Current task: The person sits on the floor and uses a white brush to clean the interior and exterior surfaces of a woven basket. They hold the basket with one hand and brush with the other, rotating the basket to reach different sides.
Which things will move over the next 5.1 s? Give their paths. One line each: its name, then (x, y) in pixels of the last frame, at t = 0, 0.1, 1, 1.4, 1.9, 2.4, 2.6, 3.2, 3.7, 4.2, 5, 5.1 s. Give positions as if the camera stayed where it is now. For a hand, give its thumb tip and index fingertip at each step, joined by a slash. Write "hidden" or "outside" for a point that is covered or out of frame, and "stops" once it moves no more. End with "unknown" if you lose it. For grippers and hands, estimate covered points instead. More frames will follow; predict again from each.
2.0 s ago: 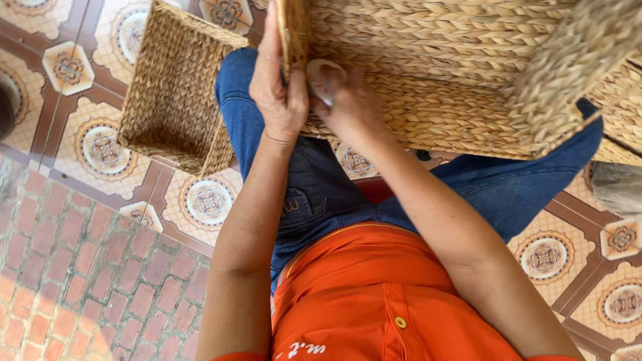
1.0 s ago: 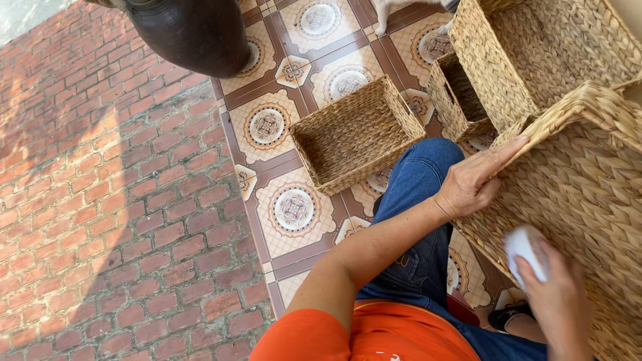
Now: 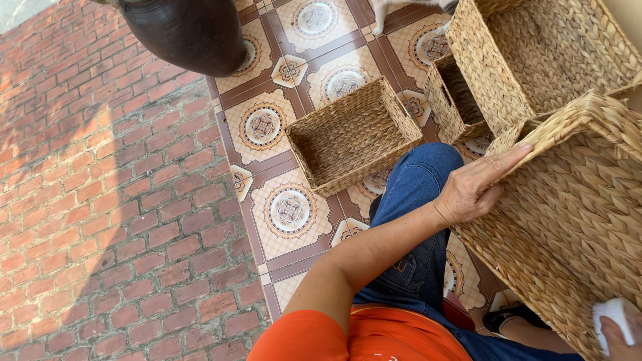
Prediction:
large rectangular woven basket: (582, 226) (584, 228) (592, 231) (601, 234) (596, 232) (595, 233) (596, 236) outside (618, 251) (605, 248) (617, 247) (622, 247)
white oval scrub brush: (616, 325) (599, 310) (570, 284) (524, 257) (522, 254) (604, 330) (557, 294) (595, 318) (497, 213) (557, 262) (572, 221) (534, 179)
left hand: (487, 183)/(523, 149) (488, 183)/(525, 149) (486, 186)/(521, 151) (484, 187)/(519, 151) (483, 185)/(517, 149) (484, 185)/(520, 151) (484, 184)/(521, 153) (486, 186)/(528, 156) (482, 178)/(518, 146) (482, 173)/(515, 143) (475, 175)/(514, 141) (473, 177)/(514, 142)
right hand: (582, 296)/(613, 290) (576, 292)/(607, 286) (557, 284)/(586, 280) (516, 260)/(542, 247) (507, 257)/(539, 246) (577, 309)/(610, 303) (547, 292)/(580, 284) (578, 309)/(611, 303) (480, 226)/(509, 212) (531, 266)/(559, 253) (538, 229)/(617, 221) (505, 201)/(575, 182)

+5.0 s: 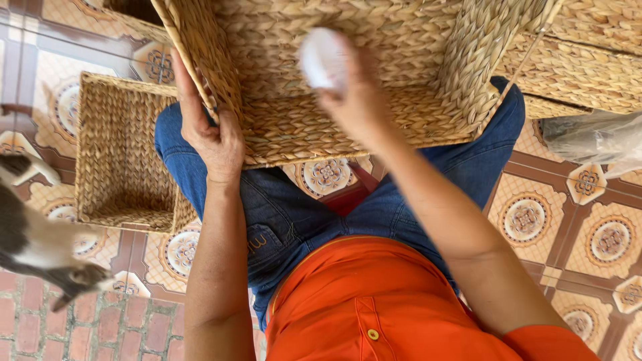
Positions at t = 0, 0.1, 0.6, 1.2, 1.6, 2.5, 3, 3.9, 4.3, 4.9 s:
large rectangular woven basket: (346, 55) (348, 52) (351, 48) (354, 61) (351, 59) (350, 52) (348, 51) (347, 42) (351, 49) (359, 56)
white oval scrub brush: (324, 61) (268, 60) (431, 2) (404, 1) (354, 14) (340, 42) (403, 40) (423, 25) (341, 8) (324, 3)
left hand: (216, 110)/(179, 62) (216, 113)/(180, 62) (220, 115)/(189, 59) (227, 106)/(195, 59) (229, 110)/(199, 60) (224, 112)/(190, 65) (222, 111)/(188, 65) (224, 109)/(190, 59) (229, 111)/(193, 58) (236, 114)/(202, 58)
right hand: (319, 90)/(341, 32) (281, 94)/(284, 35) (403, 27)/outside (387, 28)/outside (341, 44)/outside (329, 76)/(361, 15) (382, 72)/(424, 14) (395, 43)/outside (331, 41)/outside (306, 33)/outside

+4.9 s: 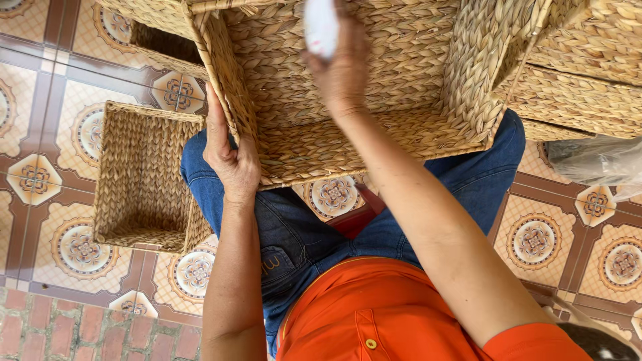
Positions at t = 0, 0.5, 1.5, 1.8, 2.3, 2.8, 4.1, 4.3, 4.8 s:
large rectangular woven basket: (356, 75) (351, 72) (349, 70) (351, 67) (348, 73) (355, 72) (347, 70) (342, 68) (350, 55)
white oval scrub brush: (322, 25) (429, 23) (408, 18) (283, 55) (380, 49) (271, 107) (405, 74) (368, 65) (435, 8)
left hand: (241, 134)/(207, 85) (237, 132)/(207, 89) (238, 137)/(208, 91) (237, 135)/(205, 91) (235, 136)/(206, 93) (236, 135)/(205, 89) (237, 121)/(204, 84) stops
right hand: (306, 53)/(334, 9) (409, 42)/(453, 4) (381, 44)/outside (289, 94)/(287, 39) (372, 84)/(391, 29) (302, 119)/(265, 99) (414, 99)/(406, 53) (367, 101)/(380, 47) (414, 39)/outside

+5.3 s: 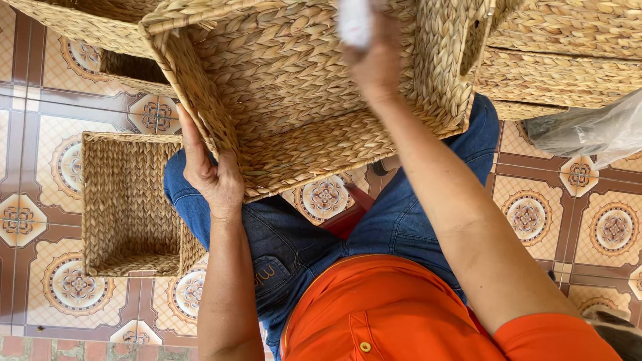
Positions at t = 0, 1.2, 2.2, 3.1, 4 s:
white oval scrub brush: (355, 18) (330, 15) (331, 60) (318, 76) (362, 42)
right hand: (347, 51)/(371, 3) (313, 51)/outside (327, 93)/(349, 32) (317, 109)/(334, 46) (351, 77)/(376, 21)

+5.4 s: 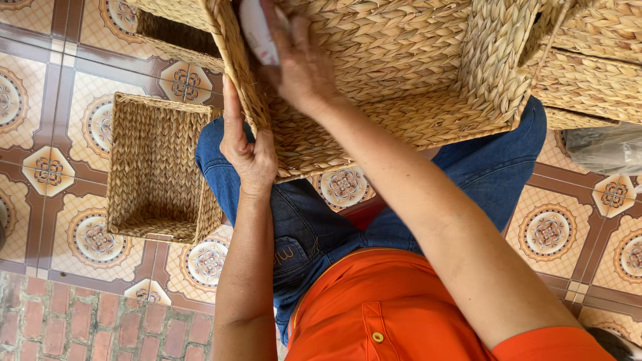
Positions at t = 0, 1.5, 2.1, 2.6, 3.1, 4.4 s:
large rectangular woven basket: (371, 60) (360, 56) (350, 49) (355, 45) (310, 35) (337, 37)
white oval scrub brush: (263, 30) (339, 80) (435, 68) (449, 70) (404, 116) (367, 59)
left hand: (258, 129)/(226, 79) (254, 126)/(220, 83) (253, 124)/(215, 80) (237, 115)/(226, 62) (187, 104)/(169, 59) (288, 90)/(242, 69)
right hand: (274, 67)/(279, 8) (346, 114)/(349, 53) (428, 104)/(453, 37) (429, 104)/(482, 41) (399, 149)/(433, 91) (360, 82)/(372, 47)

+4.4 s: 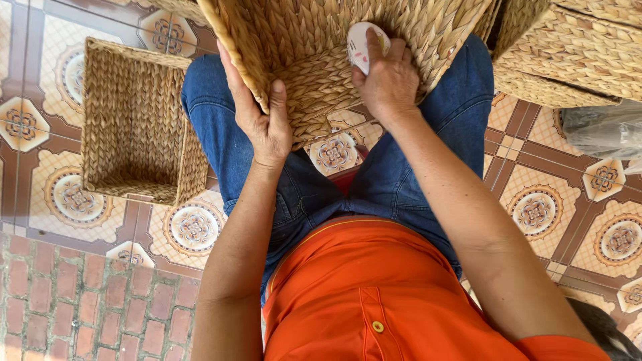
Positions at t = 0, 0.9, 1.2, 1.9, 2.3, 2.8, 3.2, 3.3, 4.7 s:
large rectangular woven basket: (336, 25) (339, 11) (337, 22) (337, 27) (339, 30) (341, 32) (335, 32) (333, 31) (332, 41)
white oval scrub brush: (367, 48) (303, 98) (389, 67) (386, 70) (387, 71) (387, 72) (309, 95) (303, 96) (302, 107)
right hand: (358, 74)/(373, 36) (306, 123)/(312, 78) (372, 95)/(393, 50) (371, 94)/(396, 53) (371, 96)/(396, 56) (371, 95)/(396, 55) (305, 122)/(315, 78) (304, 120)/(310, 77) (297, 135)/(302, 90)

